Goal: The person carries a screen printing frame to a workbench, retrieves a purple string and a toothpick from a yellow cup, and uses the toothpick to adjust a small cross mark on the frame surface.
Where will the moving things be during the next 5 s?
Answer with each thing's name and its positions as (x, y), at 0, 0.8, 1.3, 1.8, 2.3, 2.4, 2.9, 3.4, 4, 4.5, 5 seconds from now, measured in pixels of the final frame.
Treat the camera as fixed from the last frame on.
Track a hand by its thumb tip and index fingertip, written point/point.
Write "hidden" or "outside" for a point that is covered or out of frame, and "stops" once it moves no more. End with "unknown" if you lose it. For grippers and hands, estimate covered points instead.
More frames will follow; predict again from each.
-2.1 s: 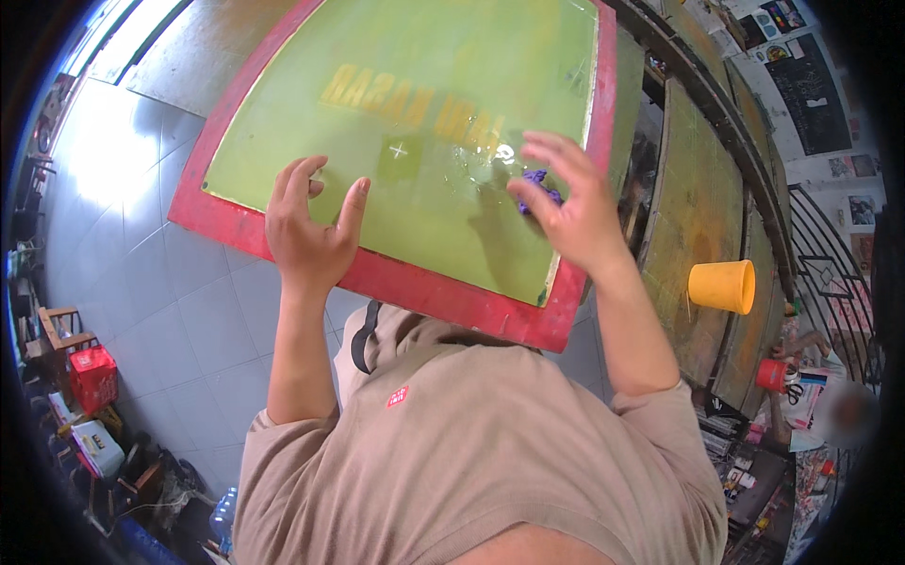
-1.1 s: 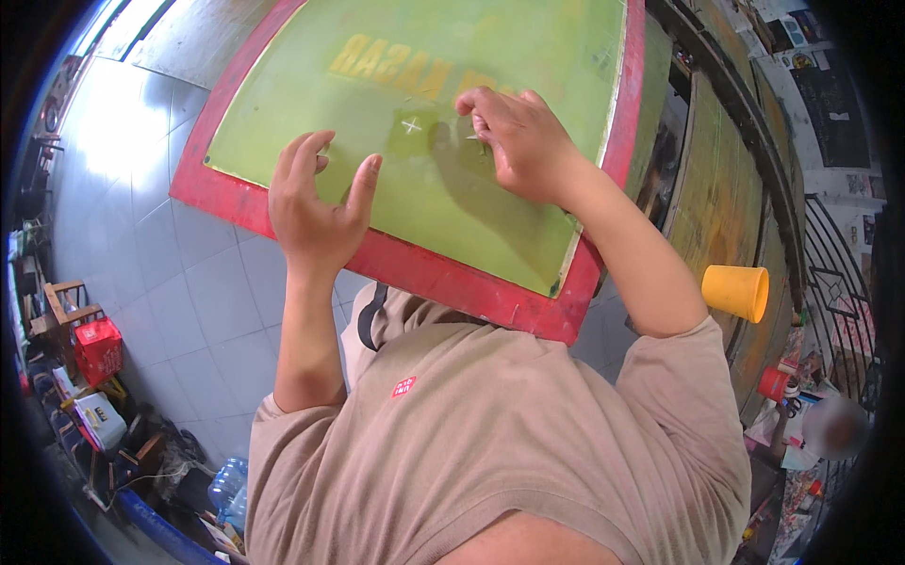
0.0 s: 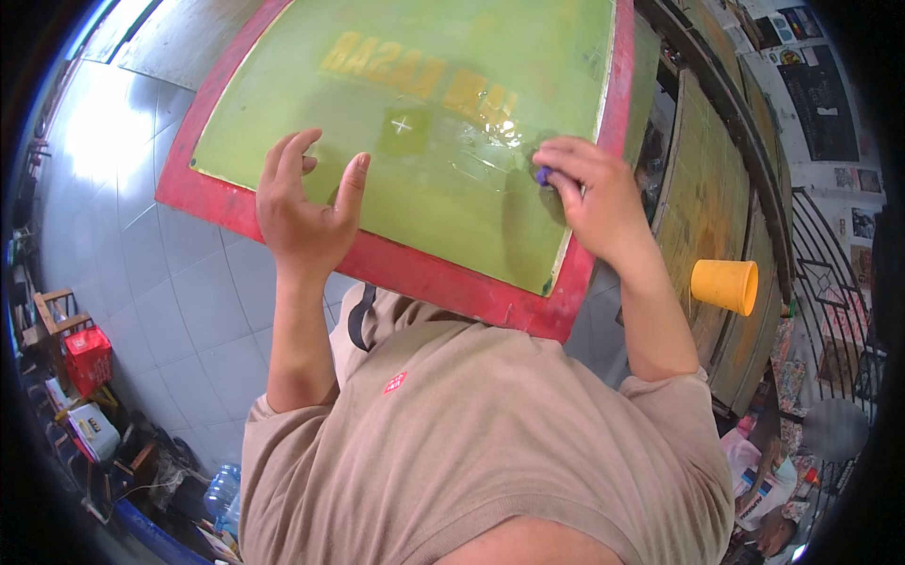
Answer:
purple string bundle: (544, 175) (439, 124) (448, 123) (480, 133) (443, 133) (442, 135) (485, 105) (452, 124) (443, 134) (448, 144) (452, 152)
left hand: (363, 159)/(319, 137) (413, 141)/(422, 102) (426, 139)/(434, 105) (450, 142)/(463, 114) (376, 148)/(350, 113) (375, 150)/(345, 116) (380, 152)/(346, 118) (381, 153)/(346, 118) (380, 154)/(342, 118) (381, 152)/(339, 116) unknown
right hand: (548, 180)/(536, 152) (487, 126)/(465, 99) (483, 128)/(466, 102) (495, 130)/(483, 101) (473, 141)/(455, 118) (476, 141)/(461, 123) (510, 108)/(495, 87) (480, 143)/(455, 117) (472, 144)/(466, 135) (486, 160)/(475, 145) (497, 162)/(472, 145)

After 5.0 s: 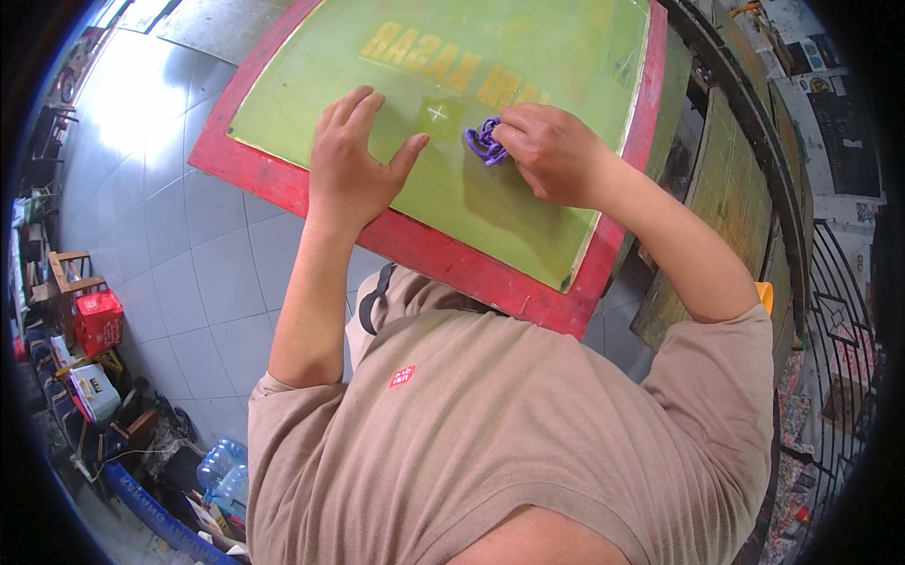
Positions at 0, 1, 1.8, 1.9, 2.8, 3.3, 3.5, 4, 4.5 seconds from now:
purple string bundle: (486, 143) (480, 133) (490, 146) (490, 149) (598, 94) stops
right hand: (528, 158)/(506, 139) (510, 143)/(493, 124) (524, 158)/(510, 145) (527, 160)/(512, 147) (516, 161)/(510, 132) (524, 153)/(509, 151) (524, 153)/(511, 150) (526, 155)/(514, 152) (525, 160)/(519, 136)

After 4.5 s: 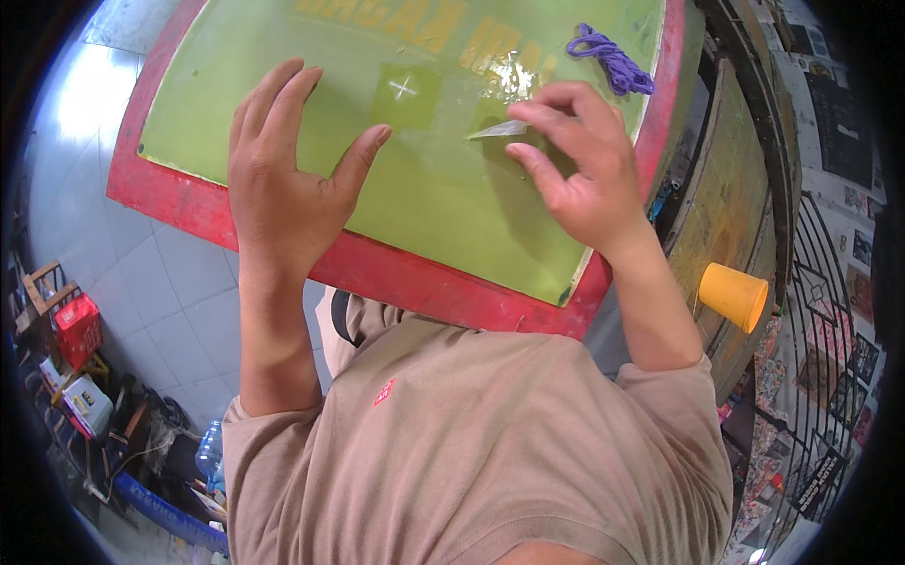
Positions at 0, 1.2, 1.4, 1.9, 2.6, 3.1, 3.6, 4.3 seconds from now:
purple string bundle: (612, 61) (612, 61) (612, 61) (612, 61) (612, 61) (627, 74) (491, 170) (426, 170)
clear tape piece: (501, 129) (479, 148) (486, 151) (501, 157) (510, 154) hidden hidden (497, 155)
right hand: (521, 148)/(516, 119) (515, 145)/(500, 148) (521, 150)/(500, 150) (534, 151)/(515, 145) (522, 169)/(516, 162) stops

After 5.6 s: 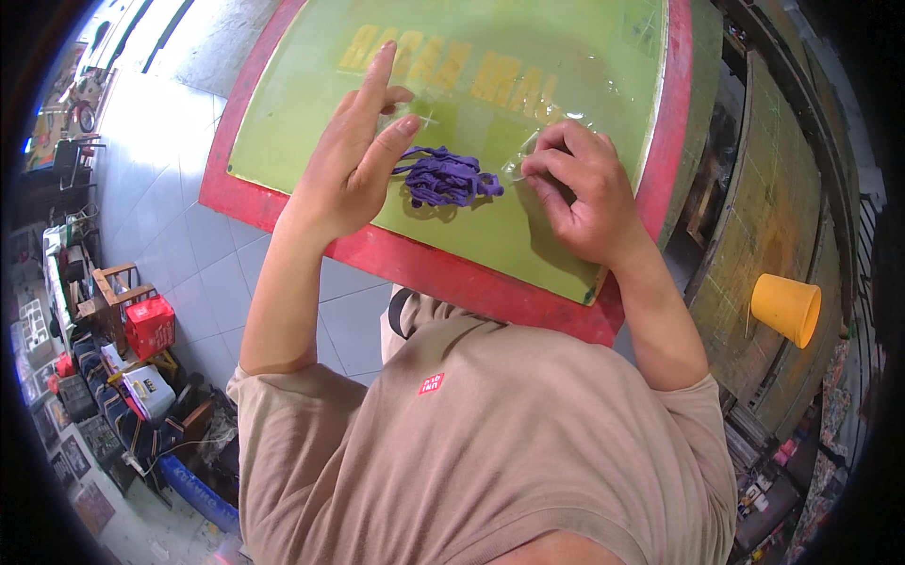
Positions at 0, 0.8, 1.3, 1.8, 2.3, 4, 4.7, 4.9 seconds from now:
purple string bundle: (445, 177) (445, 177) (445, 177) (445, 177) (463, 200) (459, 195) (491, 135) (468, 106)
left hand: (405, 119)/(386, 53) (415, 126)/(391, 43) (406, 125)/(406, 38) (418, 139)/(422, 59) (468, 224)/(450, 155) (303, 131)/(389, 88) (481, 136)/(492, 108) (422, 74)/(473, 86)

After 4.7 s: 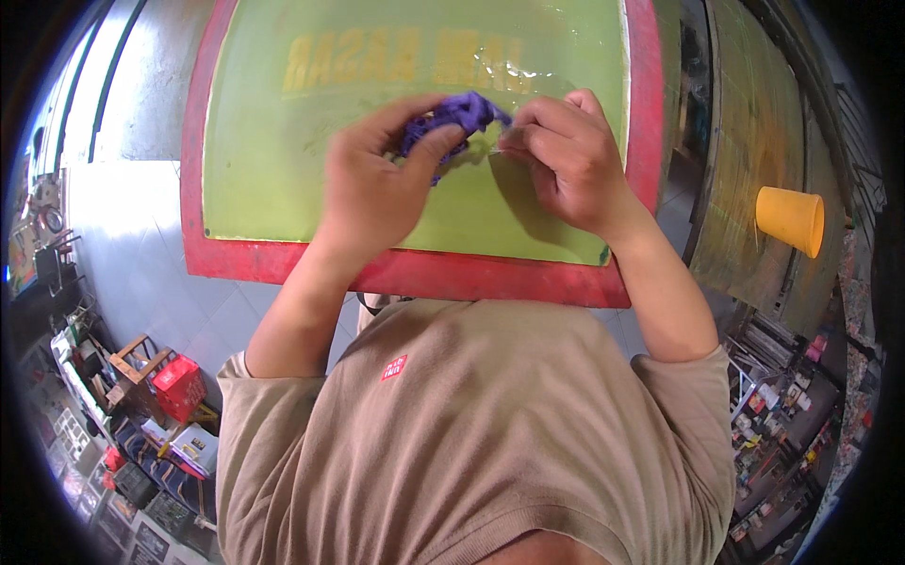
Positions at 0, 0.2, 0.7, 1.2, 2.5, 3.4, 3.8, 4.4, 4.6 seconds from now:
purple string bundle: (452, 124) (419, 101) (478, 115) (482, 115) (474, 115) (481, 112) stops
clear tape piece: (499, 145) (496, 141) hidden hidden (533, 128) (541, 125) (523, 127) stops
left hand: (442, 132)/(445, 98) (359, 87)/(418, 79) (366, 118)/(426, 113) (449, 144)/(478, 102) (423, 134)/(450, 110) (439, 150)/(446, 80) (261, 102)/(459, 43) (238, 129)/(429, 50) (223, 143)/(413, 52)
right hand: (525, 147)/(517, 150) (520, 147)/(513, 146) (520, 143)/(508, 142) (522, 139)/(518, 144) (560, 131)/(553, 134) (580, 135)/(571, 112) (637, 143)/(620, 79) (558, 121)/(574, 57) (499, 130)/(522, 60)

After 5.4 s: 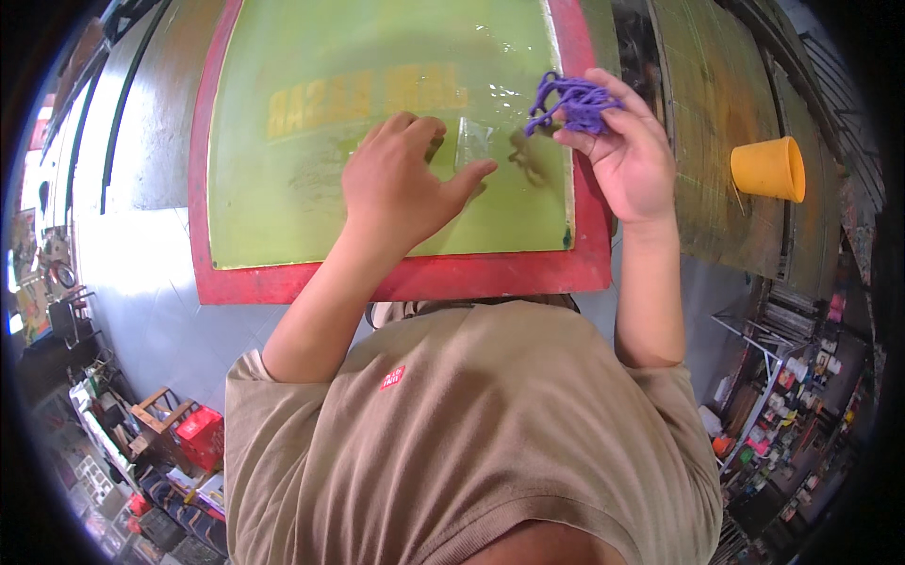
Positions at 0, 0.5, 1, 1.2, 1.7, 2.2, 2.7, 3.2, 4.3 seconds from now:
purple string bundle: (575, 103) (551, 116) (552, 116) (551, 115) (551, 115) (551, 113) (553, 113) (565, 111) (533, 74)
clear tape piece: (474, 143) (468, 120) (471, 118) (477, 119) (489, 123) (496, 121) (510, 125) (515, 154) (509, 153)
left hand: (479, 161)/(435, 141) (464, 127)/(440, 148) (467, 124)/(447, 147) (474, 126)/(451, 148) (488, 130)/(461, 151) (494, 131)/(472, 154) (506, 131)/(485, 155) (546, 233)/(533, 196) (513, 204)/(525, 195)
right hand: (609, 109)/(586, 71) (565, 128)/(557, 94) (565, 125)/(559, 96) (565, 125)/(559, 96) (566, 127)/(560, 95) (566, 127)/(559, 95) (565, 128)/(559, 95) (591, 119)/(582, 82) (563, 86)/(540, 34)

